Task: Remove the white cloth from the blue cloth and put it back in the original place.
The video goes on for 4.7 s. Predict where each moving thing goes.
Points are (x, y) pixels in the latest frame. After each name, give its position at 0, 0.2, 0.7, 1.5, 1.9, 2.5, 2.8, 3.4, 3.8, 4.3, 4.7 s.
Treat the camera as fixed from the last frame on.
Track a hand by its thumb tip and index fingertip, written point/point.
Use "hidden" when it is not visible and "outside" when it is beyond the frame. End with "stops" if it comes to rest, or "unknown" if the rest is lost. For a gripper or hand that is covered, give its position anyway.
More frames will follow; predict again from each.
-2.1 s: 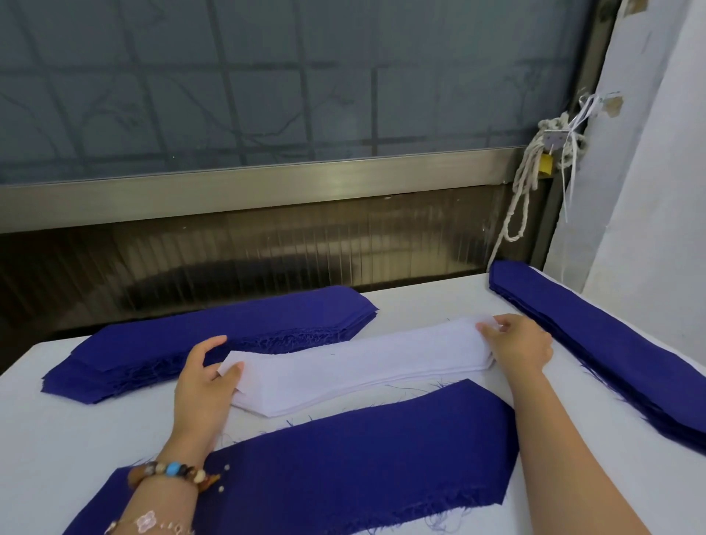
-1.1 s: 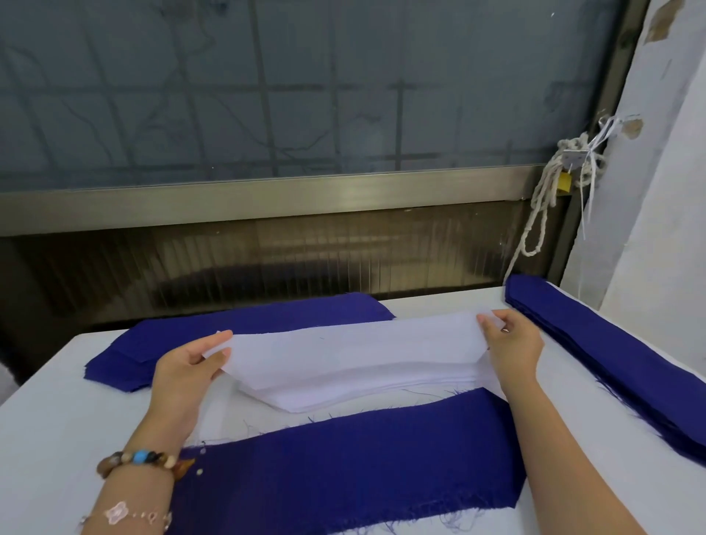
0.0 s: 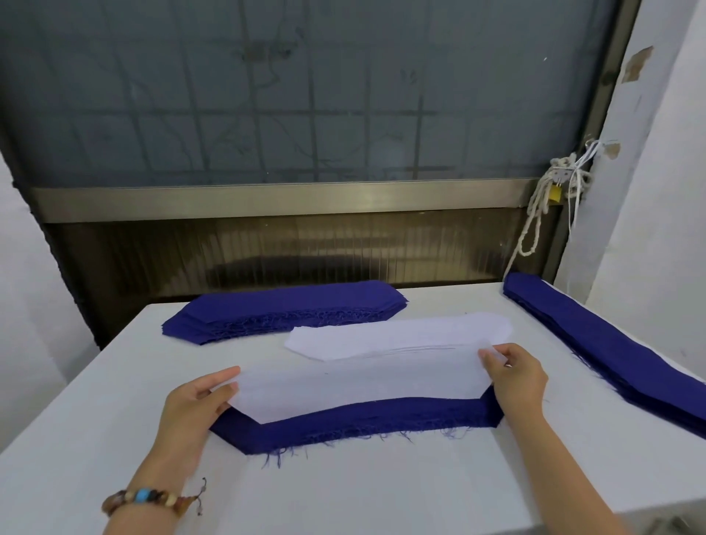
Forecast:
white cloth strip: (359, 378) (358, 383) (355, 389) (354, 389) (354, 388) (354, 388) (354, 388) (355, 389) (356, 388) (357, 390) (360, 393)
left hand: (234, 385)/(240, 369) (231, 391)/(236, 374) (227, 396)/(236, 378) (225, 397)/(231, 377) (225, 399)/(231, 379) (224, 401)/(232, 381) (222, 400)/(233, 380) (259, 410)/(267, 395) (276, 417)/(274, 396) (275, 403)/(278, 391) (324, 324)/(332, 325)
right hand: (487, 348)/(488, 355) (485, 352)/(486, 359) (478, 358)/(481, 364) (481, 356)/(481, 361) (484, 358)/(483, 366) (483, 355)/(486, 359) (486, 356)/(486, 354) (456, 370)/(457, 369) (452, 368)/(454, 370) (436, 379)/(455, 368) (413, 328)/(413, 333)

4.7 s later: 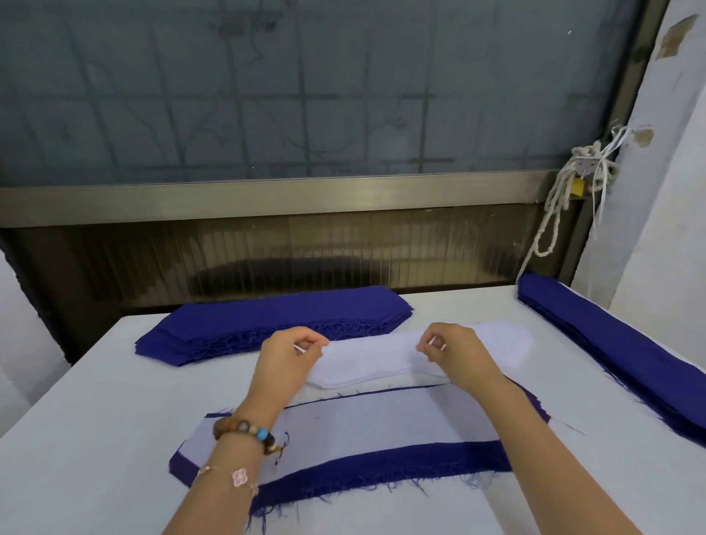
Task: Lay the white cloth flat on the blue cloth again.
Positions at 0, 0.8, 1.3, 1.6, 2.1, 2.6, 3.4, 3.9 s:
left hand: (319, 343)/(329, 344) (315, 350)/(298, 338) (311, 350)/(308, 340) (316, 362)/(319, 356) (317, 358)/(334, 344) (313, 352)/(328, 357) (308, 351)/(319, 336) (308, 349)/(310, 343)
right hand: (422, 345)/(422, 350) (392, 356)/(392, 343) (391, 356)/(396, 349) (391, 355)/(395, 349) (393, 352)/(401, 326) (411, 345)/(408, 338) (491, 334)/(489, 332) (519, 333)/(522, 330)

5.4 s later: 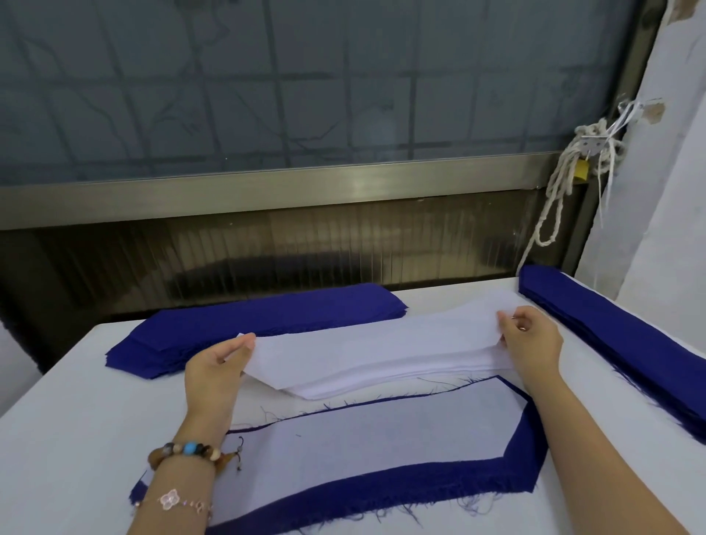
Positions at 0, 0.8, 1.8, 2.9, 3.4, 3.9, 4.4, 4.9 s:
white cloth strip: (375, 343) (352, 376) (344, 420) (341, 428) stops
left hand: (248, 343)/(249, 332) (188, 388)/(191, 373) (177, 440)/(186, 425) (183, 447)/(186, 437) (177, 446)/(178, 441) (178, 448)/(179, 439) (154, 460)/(173, 439) (234, 439)/(236, 430)
right hand: (502, 311)/(503, 322) (504, 345)/(510, 365) (500, 386)/(520, 394) (498, 387)/(511, 396) (498, 382)/(510, 395) (498, 383)/(509, 394) (503, 384)/(506, 390) (434, 387)/(430, 390)

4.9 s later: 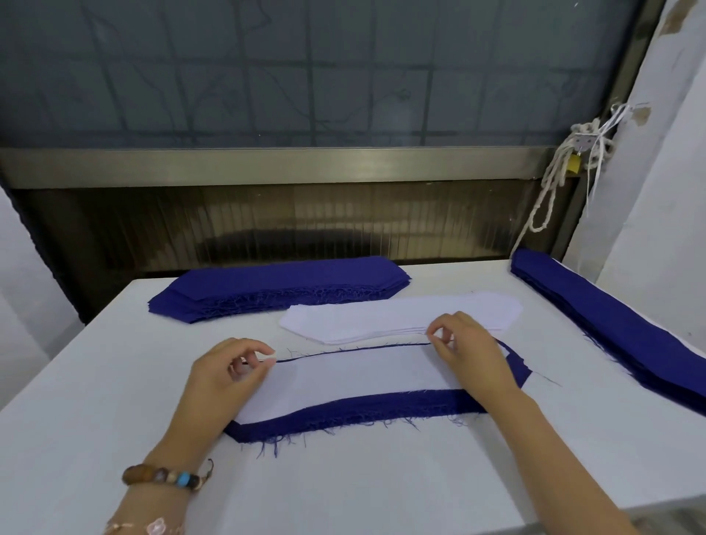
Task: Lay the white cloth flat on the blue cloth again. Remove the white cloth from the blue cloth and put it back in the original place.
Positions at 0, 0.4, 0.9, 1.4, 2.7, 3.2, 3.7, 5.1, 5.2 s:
left hand: (271, 364)/(274, 356) (286, 390)/(285, 378) (256, 371)/(261, 369) (260, 362)/(269, 365) (241, 280)/(245, 278) (241, 284)/(214, 270) (242, 284)/(205, 269) (206, 281)/(191, 273) (206, 281)/(196, 275)
right hand: (432, 336)/(429, 338) (372, 365)/(377, 358) (460, 347)/(459, 354) (438, 336)/(433, 336) (294, 275)/(297, 276) (292, 279)/(294, 263) stops

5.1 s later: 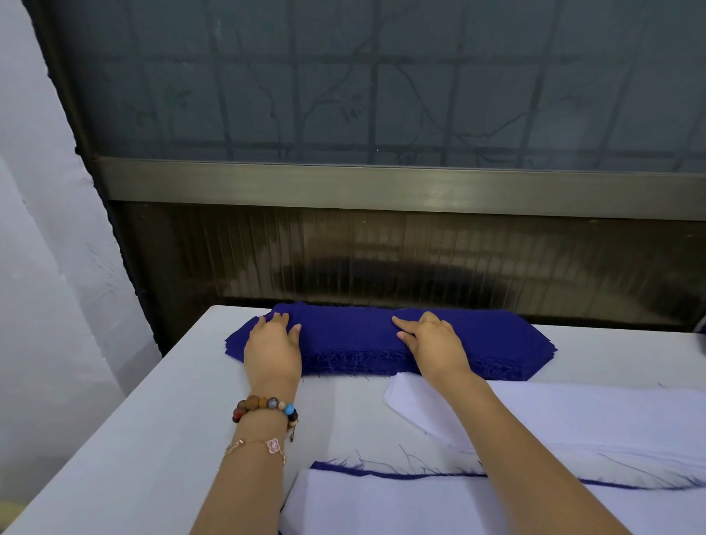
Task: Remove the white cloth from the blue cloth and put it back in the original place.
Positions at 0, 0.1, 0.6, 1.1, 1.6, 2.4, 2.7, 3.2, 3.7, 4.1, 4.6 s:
left hand: (293, 322)/(276, 309) (293, 322)/(281, 313) (274, 323)/(262, 296) (261, 312)/(259, 312) (277, 317)/(260, 301) (262, 304)/(253, 304) (265, 304)/(259, 296) (280, 315)/(274, 298) (271, 314)/(265, 307) (269, 312)/(265, 306) (263, 313)/(257, 311)
right hand: (400, 326)/(397, 307) (400, 326)/(397, 306) (401, 326)/(398, 306) (402, 326)/(398, 306) (404, 326)/(399, 305) (404, 325)/(399, 304) (403, 326)/(398, 304) (400, 333)/(402, 279) (418, 328)/(423, 310) (470, 327)/(475, 321) (522, 330)/(533, 343)

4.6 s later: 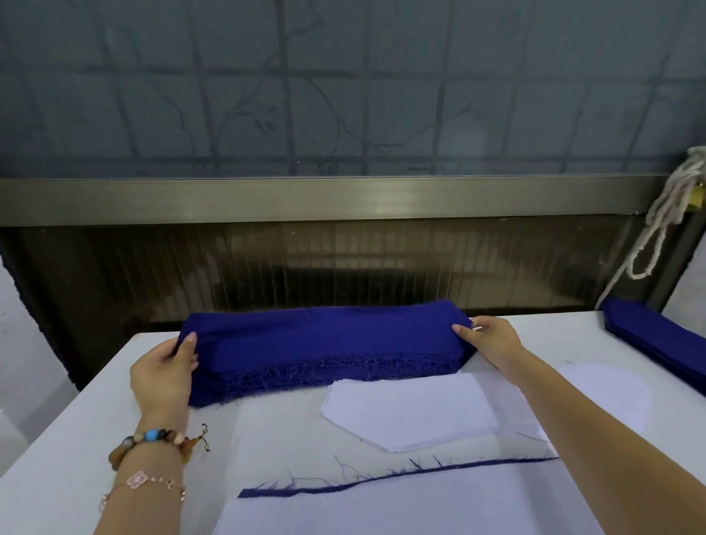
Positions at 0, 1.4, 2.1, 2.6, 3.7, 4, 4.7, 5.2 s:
blue cloth strip: (325, 334) (340, 334) (387, 401) (419, 469) (444, 520) stops
left hand: (190, 337)/(185, 335) (198, 334)/(197, 314) (213, 400)/(212, 372) (212, 479)/(216, 444) outside/(244, 506) outside/(245, 507) outside/(225, 513) outside/(223, 504)
right hand: (451, 325)/(462, 337) (476, 311)/(471, 298) (563, 377)/(545, 359) (626, 428)/(594, 403) (681, 482)/(628, 441) (682, 490)/(629, 443) (672, 476)/(641, 449) (680, 478)/(645, 445)

